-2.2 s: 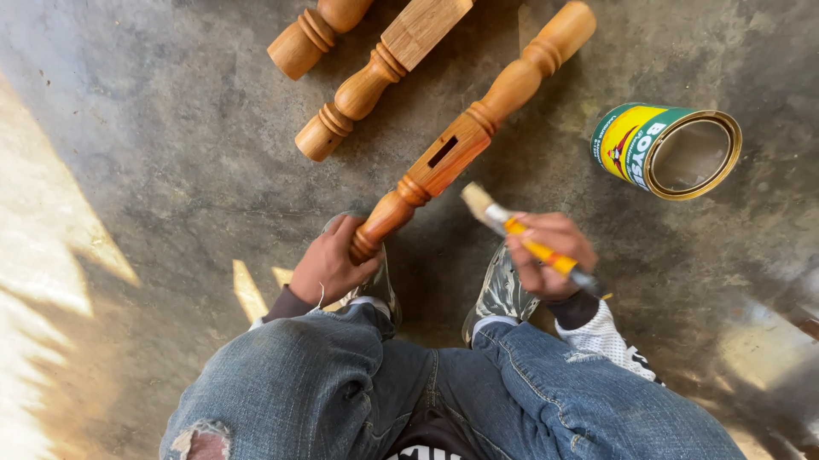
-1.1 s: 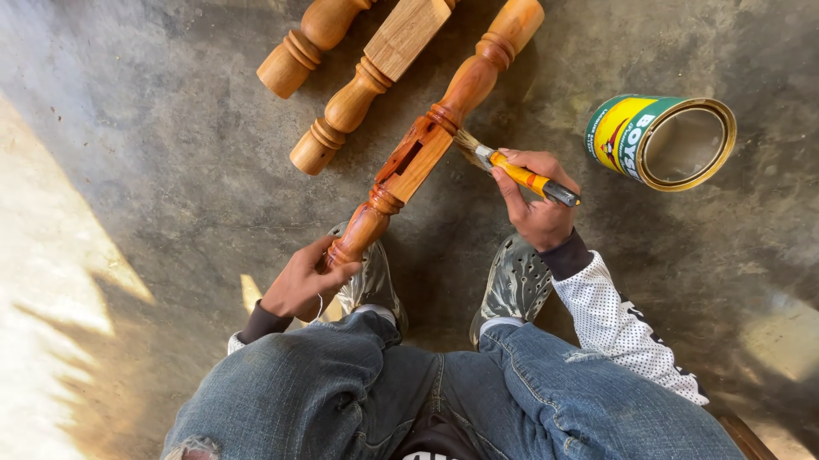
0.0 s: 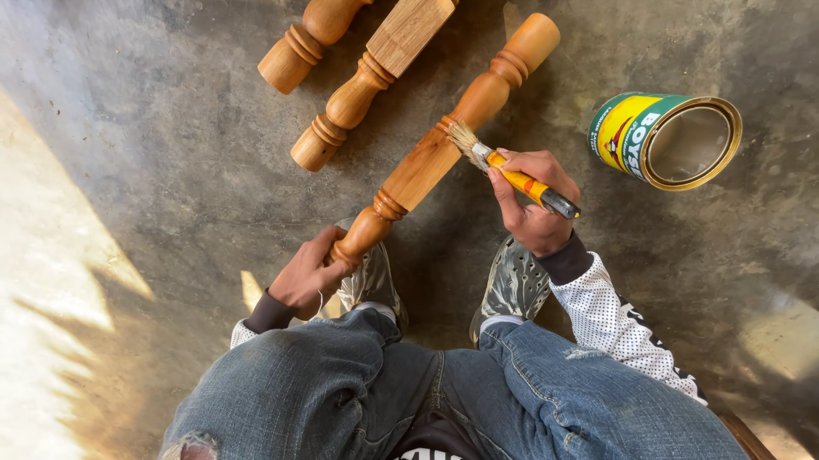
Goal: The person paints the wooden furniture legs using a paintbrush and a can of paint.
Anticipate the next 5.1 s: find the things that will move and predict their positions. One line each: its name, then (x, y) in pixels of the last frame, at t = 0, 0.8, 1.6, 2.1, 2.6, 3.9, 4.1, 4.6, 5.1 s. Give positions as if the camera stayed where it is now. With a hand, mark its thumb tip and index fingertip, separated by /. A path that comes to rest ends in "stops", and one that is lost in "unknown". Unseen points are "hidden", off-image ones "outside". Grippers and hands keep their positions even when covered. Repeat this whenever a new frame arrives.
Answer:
paintbrush with yellow and black handle: (512, 172) (515, 172) (506, 153) (492, 160) (491, 178) (534, 215) (548, 218) (633, 239) (610, 265)
turned wooden furniture leg: (444, 143) (425, 131) (425, 132) (409, 133) (418, 141) (391, 143) (331, 180) (106, 138) outside
left hand: (350, 266)/(354, 249) (358, 252)/(357, 247) (359, 273)/(339, 246) (357, 272)/(360, 272) (386, 282)/(366, 265) (313, 282)/(303, 261) (279, 323)/(264, 296) (187, 300)/(146, 299) outside
right hand: (493, 166)/(505, 170) (494, 163)/(506, 167) (477, 149)/(493, 150) (468, 155)/(481, 156) (462, 171)/(477, 173) (510, 215)/(528, 212) (526, 222)/(542, 212) (609, 238)/(633, 230) (584, 261)/(609, 260)

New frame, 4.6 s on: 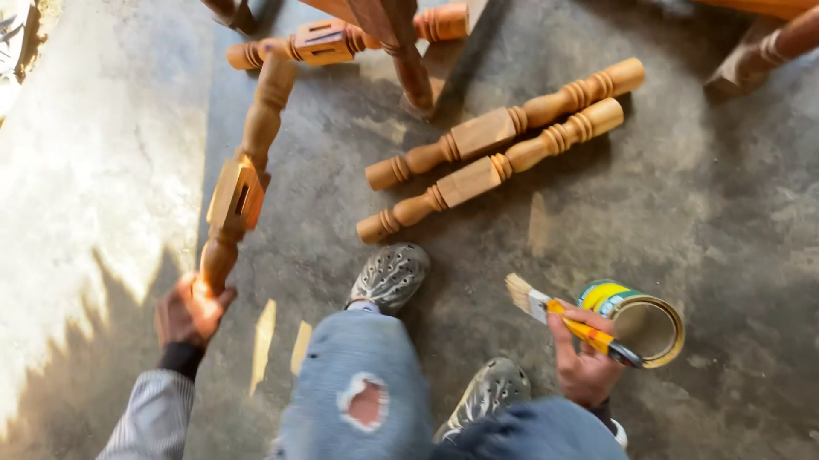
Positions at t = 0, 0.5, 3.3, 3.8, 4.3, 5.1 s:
paintbrush with yellow and black handle: (572, 322) (547, 336) (554, 305) (560, 303) (562, 287) (628, 256)
turned wooden furniture leg: (247, 172) (261, 4) hidden hidden outside outside
turned wooden furniture leg: (490, 170) (490, 170) (490, 170) (490, 170) (490, 170) (429, 134)
left hand: (235, 285)/(211, 276) (232, 95)/(216, 77) unknown
right hand: (553, 318)/(570, 313) (529, 331)/(545, 330) (536, 306)/(551, 297) (540, 301)/(555, 294) (544, 282)/(560, 274) (643, 254)/(634, 248)

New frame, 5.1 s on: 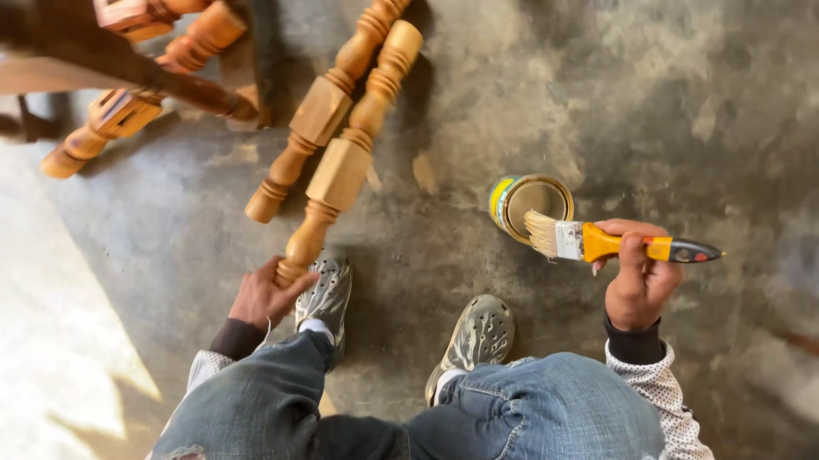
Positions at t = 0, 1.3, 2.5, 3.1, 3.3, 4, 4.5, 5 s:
paintbrush with yellow and black handle: (614, 243) (591, 236) (578, 219) (633, 256) (600, 252) (435, 200) (435, 208) (410, 218)
turned wooden furniture leg: (351, 153) (374, 198) (386, 195) (380, 195) (377, 196) (370, 193) stops
left hand: (310, 279)/(292, 274) (333, 304)/(337, 289) (334, 302)/(337, 288) (337, 304)/(339, 289) (337, 301)/(339, 291) (345, 302)/(342, 292) stops
right hand: (631, 239)/(616, 232) (591, 235)/(594, 231) (567, 212)/(573, 211) (672, 265)/(647, 253) (628, 250)/(611, 253) (415, 203)/(430, 197) (418, 208)/(430, 202) (397, 218)/(406, 207)

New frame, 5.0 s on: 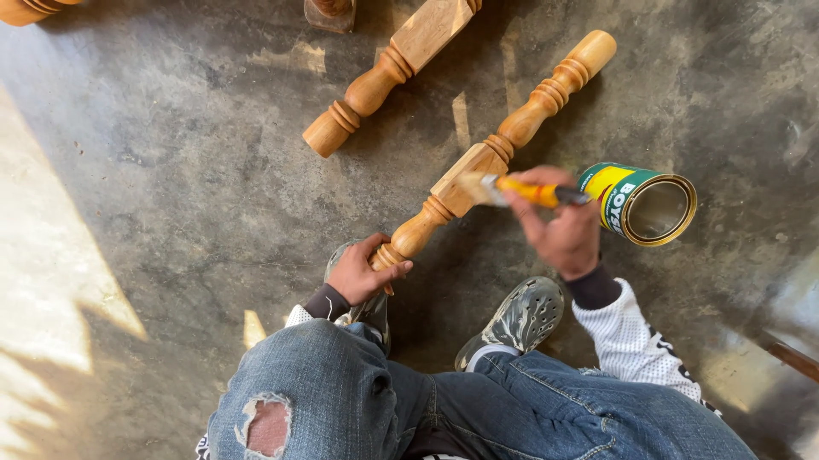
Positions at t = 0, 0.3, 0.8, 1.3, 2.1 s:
paintbrush with yellow and black handle: (525, 192) (521, 194) (544, 169) (528, 197) (528, 222)
right hand: (507, 190)/(523, 179) (503, 188)/(513, 183) (522, 169)/(537, 162) (512, 195)/(523, 184) (510, 225)/(528, 212)

